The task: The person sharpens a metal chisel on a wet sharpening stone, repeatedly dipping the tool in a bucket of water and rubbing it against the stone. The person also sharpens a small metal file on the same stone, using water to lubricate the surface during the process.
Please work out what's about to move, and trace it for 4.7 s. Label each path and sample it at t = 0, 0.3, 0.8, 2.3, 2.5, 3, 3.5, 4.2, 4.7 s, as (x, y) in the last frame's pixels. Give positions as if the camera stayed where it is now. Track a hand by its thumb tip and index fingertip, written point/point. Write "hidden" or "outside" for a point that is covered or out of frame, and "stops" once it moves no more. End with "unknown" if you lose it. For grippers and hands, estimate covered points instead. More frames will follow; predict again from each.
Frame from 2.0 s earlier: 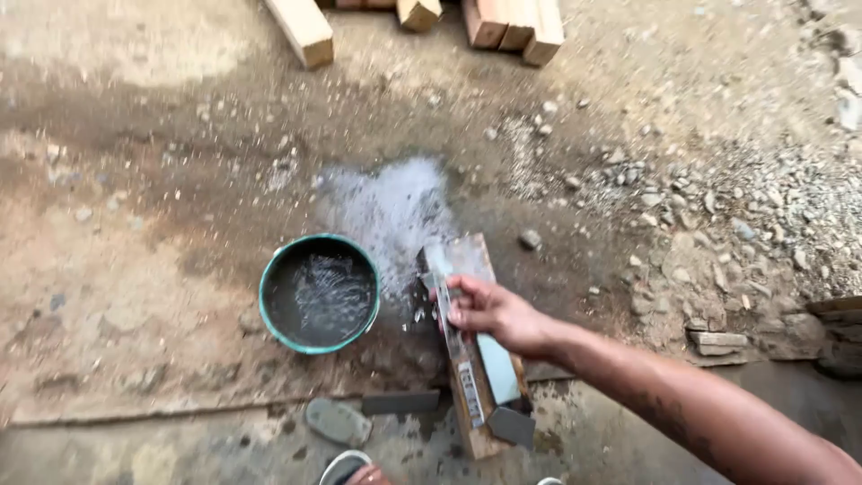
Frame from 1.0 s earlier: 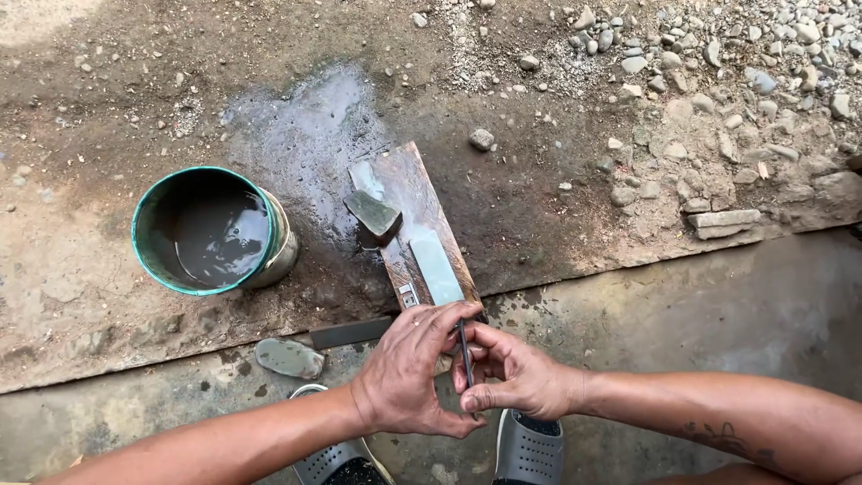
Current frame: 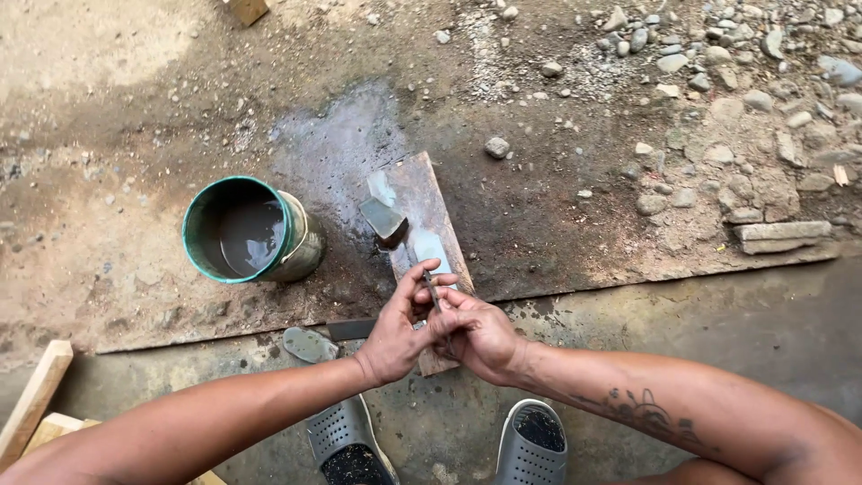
slotted metal blade: (432, 292) (440, 285) (494, 274) (517, 302) (513, 299) (519, 312) (529, 326) (534, 307) (506, 303)
pale green sharpening stone: (432, 257) (432, 257) (437, 279) (272, 253) (245, 254) (279, 271) (411, 266) (397, 296) (450, 276)
left hand: (453, 331)/(438, 260) (447, 294)/(444, 242) (454, 319)/(422, 228) (292, 228)/(277, 239) (282, 219)/(250, 238) (332, 233)/(279, 236) (447, 240)/(403, 249) (399, 278)/(397, 306) (446, 293)/(447, 293)
right hand: (438, 303)/(420, 299) (449, 286)/(432, 281) (497, 265)/(482, 259) (518, 291)/(509, 290) (514, 290)/(505, 289) (520, 300)/(512, 303) (531, 315)/(522, 317) (534, 302)/(528, 296) (510, 315)/(500, 282)

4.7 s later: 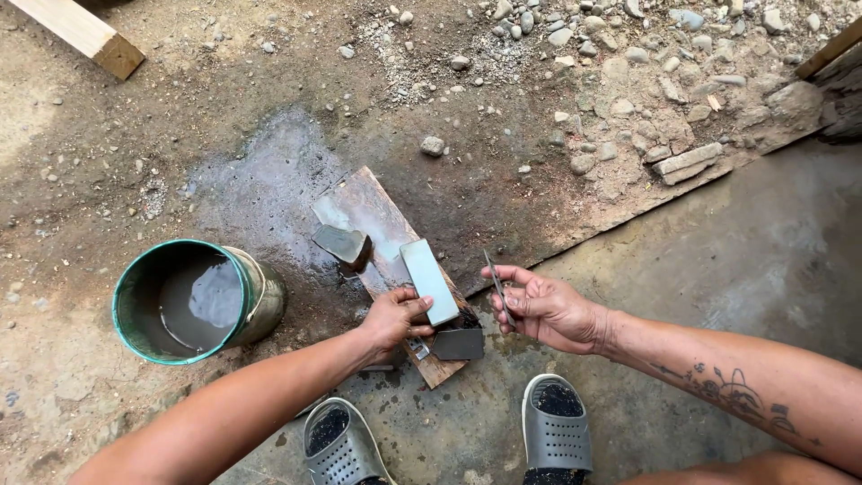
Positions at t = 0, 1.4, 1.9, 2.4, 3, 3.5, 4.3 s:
slotted metal blade: (500, 288) (420, 328) (431, 306) (431, 305) (437, 306) (442, 272) (425, 297)
pale green sharpening stone: (428, 282) (379, 256) (400, 266) (403, 269) (407, 273) (403, 264) (405, 265)
left hand: (431, 299)/(430, 300) (407, 369)/(408, 269) (382, 263)/(384, 231) (384, 241)/(383, 246) (392, 252)/(382, 246) stops
right hand: (508, 299)/(485, 271) (430, 346)/(434, 317) (425, 311)/(455, 274) (427, 311)/(457, 278) (434, 305)/(463, 271) (437, 288)/(464, 255) (421, 289)/(444, 251)

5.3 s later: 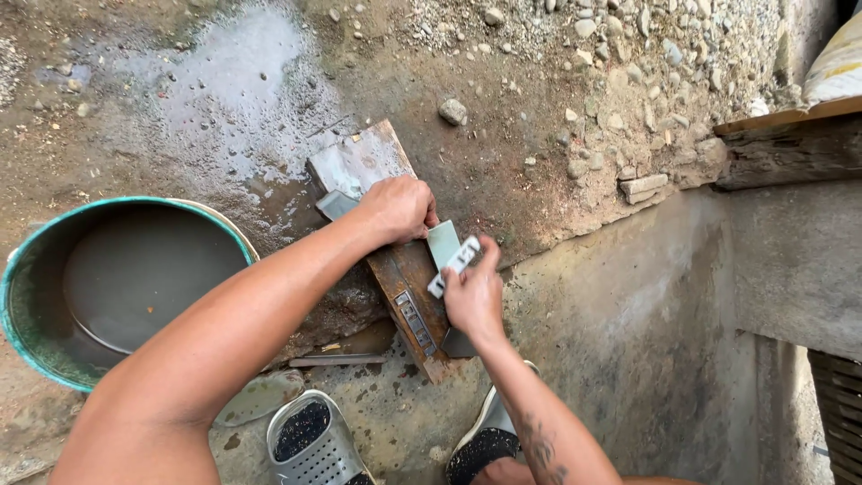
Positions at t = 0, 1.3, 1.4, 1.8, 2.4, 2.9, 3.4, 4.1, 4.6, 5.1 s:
slotted metal blade: (454, 265) (474, 302) (473, 312) (472, 292) (467, 311) (464, 268) (466, 283) (458, 245) (454, 235) (448, 303)
pale green sharpening stone: (446, 253) (449, 269) (449, 270) (450, 266) (449, 270) (446, 266) (446, 265) (441, 256) (438, 250) (445, 265)
right hand: (448, 259)/(485, 228) (471, 297)/(503, 266) (469, 307)/(501, 275) (468, 299)/(498, 267) (465, 304)/(493, 268) (460, 277)/(490, 239) (452, 300)/(504, 259) (450, 270)/(498, 230) (443, 259)/(490, 219) (436, 302)/(477, 249)

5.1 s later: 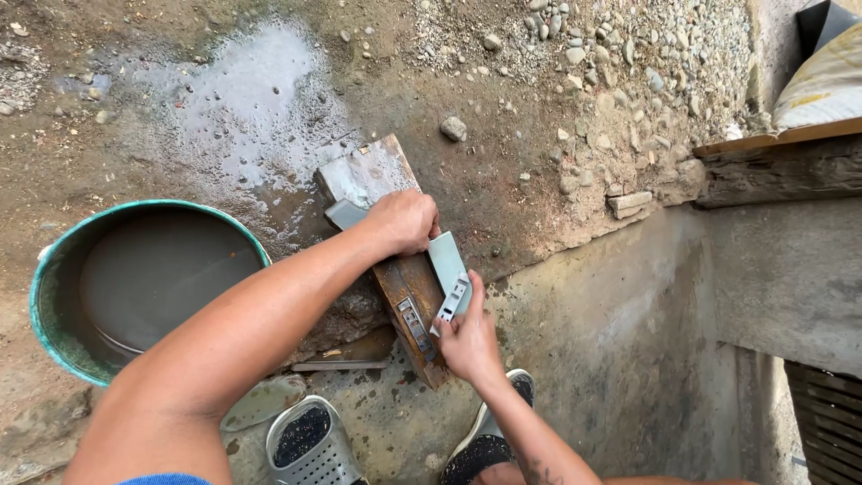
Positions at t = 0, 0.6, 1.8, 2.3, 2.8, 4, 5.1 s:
slotted metal blade: (451, 306) (447, 247) (464, 249) (472, 288) (467, 267) (458, 272) (466, 278)
pale green sharpening stone: (448, 269) (441, 249) (448, 255) (453, 267) stops
right hand: (440, 305)/(480, 255) (441, 272)/(479, 223) (453, 272)/(497, 232) (457, 286)/(501, 247) (450, 275)/(495, 234) (447, 286)/(482, 237) (454, 284)/(499, 244)

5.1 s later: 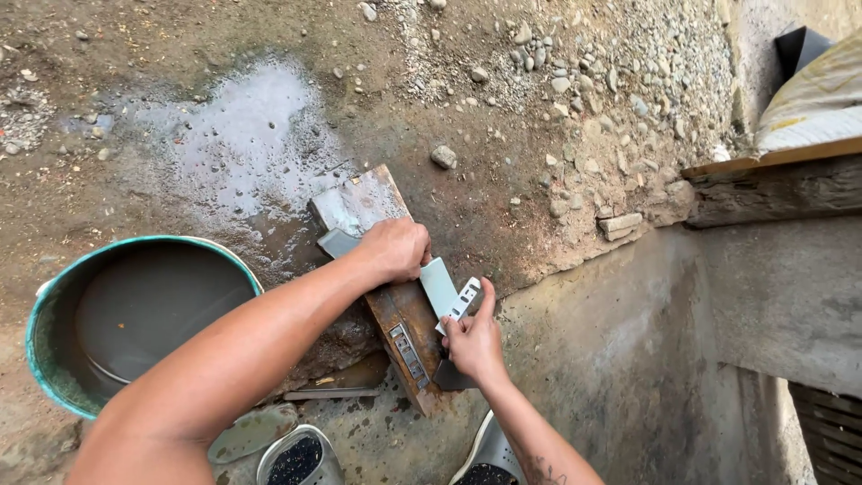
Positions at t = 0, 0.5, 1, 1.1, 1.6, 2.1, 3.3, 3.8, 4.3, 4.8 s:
slotted metal blade: (458, 306) (450, 274) (445, 270) (448, 308) (447, 329) (438, 280) (449, 256) (460, 284) (468, 322) (455, 315)
pale green sharpening stone: (440, 291) (433, 281) (435, 280) (439, 292) (442, 294) (434, 276) (448, 309) (440, 286) (446, 297) (443, 295)
right hand: (445, 312)/(490, 273) (438, 294)/(480, 257) (433, 292)/(476, 252) (438, 317)/(478, 272) (437, 336)/(472, 286) (430, 306)/(466, 259) (439, 275)/(481, 234) (448, 306)/(489, 264) (456, 328)/(496, 285) (443, 322)/(480, 275)

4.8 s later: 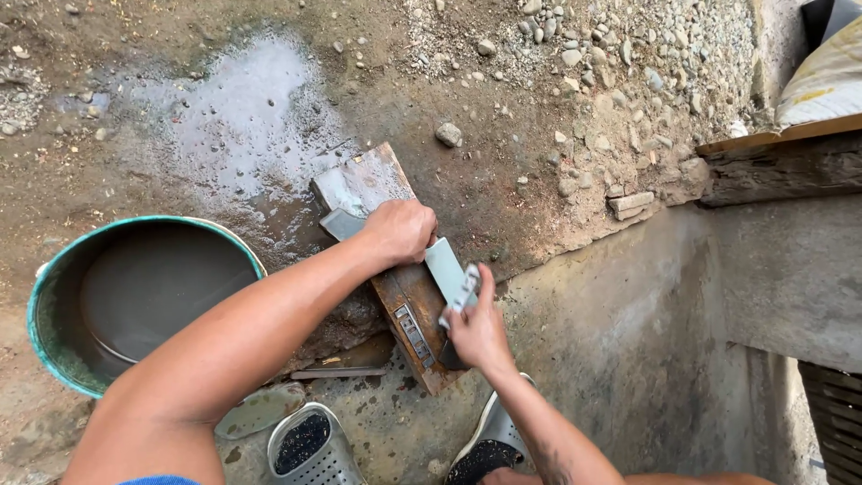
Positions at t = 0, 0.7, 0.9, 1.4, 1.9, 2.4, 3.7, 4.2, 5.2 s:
slotted metal blade: (459, 295) (457, 299) (445, 259) (452, 241) (456, 280) (466, 304) (470, 295) (456, 266) (461, 306)
pale green sharpening stone: (447, 275) (447, 275) (436, 260) (451, 291) (442, 268) (449, 275) (450, 274) (441, 262) (450, 276)
right hand: (447, 302)/(484, 254) (449, 310)/(483, 255) (438, 276)/(471, 225) (440, 268)/(483, 218) (446, 292)/(486, 240) (457, 309)/(492, 261) (456, 303)/(494, 256) (446, 283)/(484, 237) (454, 319)/(490, 267)

